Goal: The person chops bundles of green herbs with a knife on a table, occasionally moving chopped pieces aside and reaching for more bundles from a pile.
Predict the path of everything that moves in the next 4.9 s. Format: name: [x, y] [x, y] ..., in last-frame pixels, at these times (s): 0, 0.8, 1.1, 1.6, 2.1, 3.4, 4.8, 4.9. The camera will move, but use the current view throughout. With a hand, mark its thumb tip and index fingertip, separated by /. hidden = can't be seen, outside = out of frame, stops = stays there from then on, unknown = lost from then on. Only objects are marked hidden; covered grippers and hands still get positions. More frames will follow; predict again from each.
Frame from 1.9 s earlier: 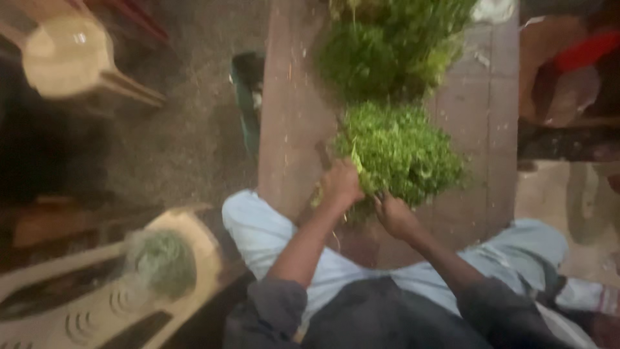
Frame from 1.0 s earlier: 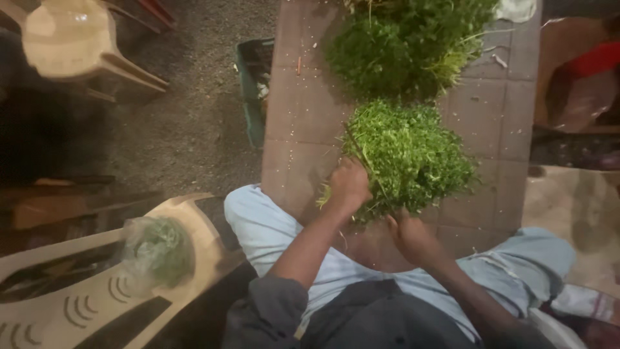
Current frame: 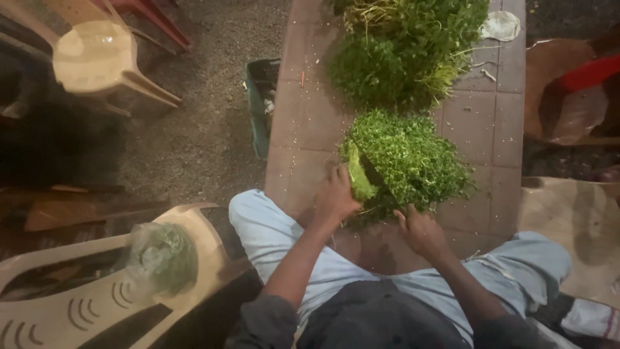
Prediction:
large knife with black handle: [378, 182] [385, 163] [393, 159] [385, 168] [415, 174] [420, 184] stops
bunch of trimmed herb stems: [353, 180] [266, 88] [259, 97] [267, 106] stops
wooden chopping block: hidden [341, 165] [341, 165] [364, 177] [376, 180] [375, 150] hidden hidden
leafy herb bunch with long stems: [392, 70] [392, 70] [392, 70] [392, 70] [392, 70] [383, 72] [327, 122] [325, 131]
left hand: [359, 203]/[343, 170] [261, 79]/[220, 55] [301, 82]/[268, 53] [375, 200]/[347, 155] [352, 210]/[344, 159] [374, 144]/[358, 133] [316, 112]/[279, 78] [313, 112]/[279, 82]
right hand: [398, 215]/[409, 213] [399, 199]/[408, 186] [400, 200]/[410, 198] [398, 208]/[407, 210] [415, 219]/[419, 224] [390, 72]/[384, 48] [402, 124]/[405, 103] [408, 151]/[405, 134]

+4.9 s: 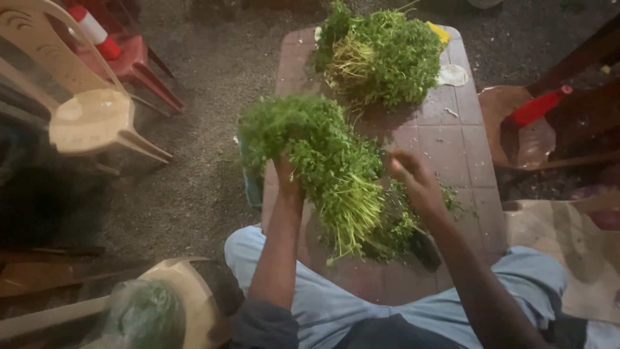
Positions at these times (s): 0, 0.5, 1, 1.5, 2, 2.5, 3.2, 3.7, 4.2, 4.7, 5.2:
leafy herb bunch with long stems: [320, 163] [334, 187] [326, 190] [341, 190] [353, 187] [352, 188] [363, 198] [364, 202] [364, 199] [363, 200] [352, 201]
left hand: [312, 141]/[281, 122] [328, 187]/[314, 172] [329, 172]/[317, 158] [342, 166]/[332, 152] [341, 168]/[330, 155] [344, 163]/[331, 154] [371, 172]/[347, 148] [370, 170]/[350, 153] [367, 178]/[352, 150] [367, 173]/[346, 154] [367, 169]/[363, 158]
right hand: [393, 164]/[389, 153] [400, 179]/[395, 173] [352, 208]/[350, 196] [378, 223]/[379, 212] [380, 221]/[374, 215] [367, 224]/[366, 221] [375, 227]/[375, 217] [374, 218]/[375, 210] [368, 227]/[366, 214] [362, 240]/[364, 223] [360, 245]/[374, 224]

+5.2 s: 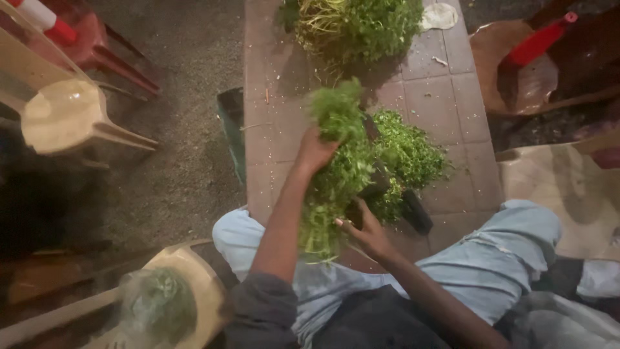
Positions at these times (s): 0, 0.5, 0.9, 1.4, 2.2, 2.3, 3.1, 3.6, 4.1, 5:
leafy herb bunch with long stems: [335, 170] [326, 188] [318, 190] [316, 191] [320, 197] [311, 191] [310, 190] [311, 188] [314, 188] [316, 192]
left hand: [343, 136]/[338, 124] [364, 173]/[356, 150] [333, 199]/[340, 150] [334, 186]/[333, 167] [343, 198]/[343, 155] [336, 199]/[344, 158] [337, 191]/[345, 149] [342, 180]/[344, 155] [345, 178]/[359, 147] [350, 183]/[349, 162]
right hand: [339, 222]/[355, 196] [357, 192]/[345, 162] [365, 177]/[348, 150] [353, 190]/[350, 165] [348, 159]/[354, 160] [360, 151]/[360, 160] [357, 160]/[357, 156] [345, 162]/[345, 145] [359, 146]/[355, 138] [310, 139]/[318, 120]

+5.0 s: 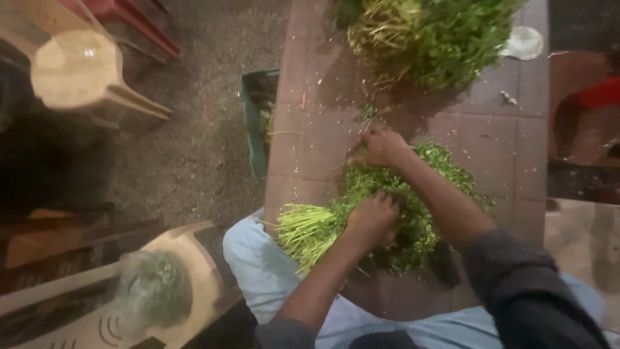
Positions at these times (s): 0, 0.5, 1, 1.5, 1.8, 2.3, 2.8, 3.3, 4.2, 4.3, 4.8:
large knife with black handle: [433, 233] [433, 233] [433, 233] [433, 233] [433, 233] [433, 233] [433, 233] [424, 211] [427, 221] [413, 215] [409, 207]
left hand: [391, 227]/[394, 203] [393, 230]/[403, 195] [390, 229]/[401, 193] [393, 231]/[400, 192] [392, 231]/[398, 195] [399, 221]/[401, 200] [395, 224]/[402, 193] [385, 233]/[407, 203] [385, 226]/[405, 212] stops
right hand: [353, 165]/[363, 142] [382, 132]/[379, 125] [415, 121]/[411, 109] [419, 129]/[427, 115] [400, 115]/[402, 113] [319, 112]/[318, 106] [379, 125]/[372, 118] [437, 262]/[451, 246] [434, 286]/[446, 276] [414, 274]/[425, 263] [407, 259]/[422, 255]

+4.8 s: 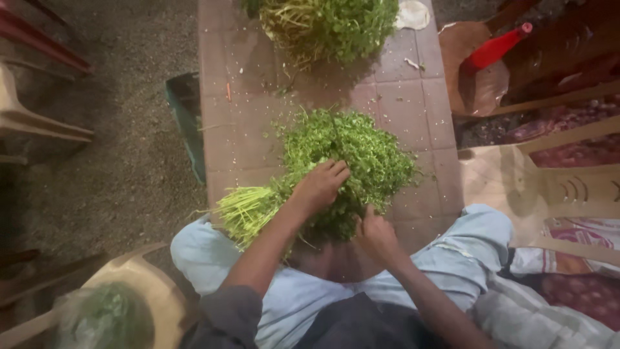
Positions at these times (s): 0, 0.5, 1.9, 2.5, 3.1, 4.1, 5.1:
large knife with black handle: [349, 170] [348, 171] [354, 181] [349, 169] [330, 168] [331, 173] [348, 171]
left hand: [332, 185]/[347, 173] [336, 182]/[348, 175] [336, 183]/[346, 173] [332, 189]/[340, 169] [318, 188]/[331, 170] [326, 185]/[327, 169] [322, 199]/[336, 169]
right hand: [356, 217]/[369, 211] [358, 217]/[368, 214] [361, 222]/[371, 216] [368, 209]/[378, 194] [350, 206]/[359, 202] [353, 208]/[363, 205] [373, 210]/[383, 204]

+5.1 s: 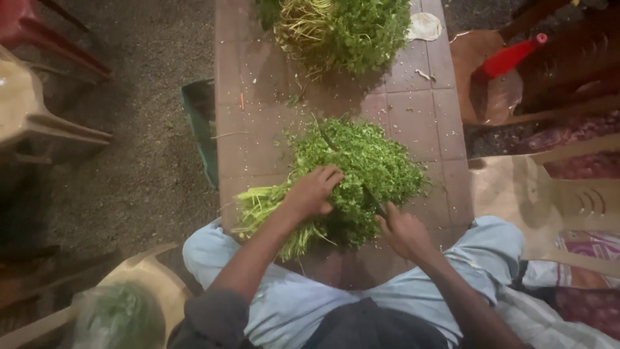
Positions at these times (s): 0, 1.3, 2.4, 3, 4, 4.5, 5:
large knife with black handle: [355, 177] [347, 160] [337, 167] [351, 181] [341, 162] [343, 171] [335, 168]
left hand: [327, 205]/[342, 175] [333, 191]/[348, 174] [326, 187]/[339, 179] [325, 198]/[338, 185] [323, 190]/[336, 176] stops
right hand: [378, 217]/[388, 211] [360, 212]/[370, 202] [351, 211]/[362, 196] [372, 232]/[381, 224] [364, 205]/[375, 200] [368, 212]/[378, 208] [354, 211]/[365, 199]

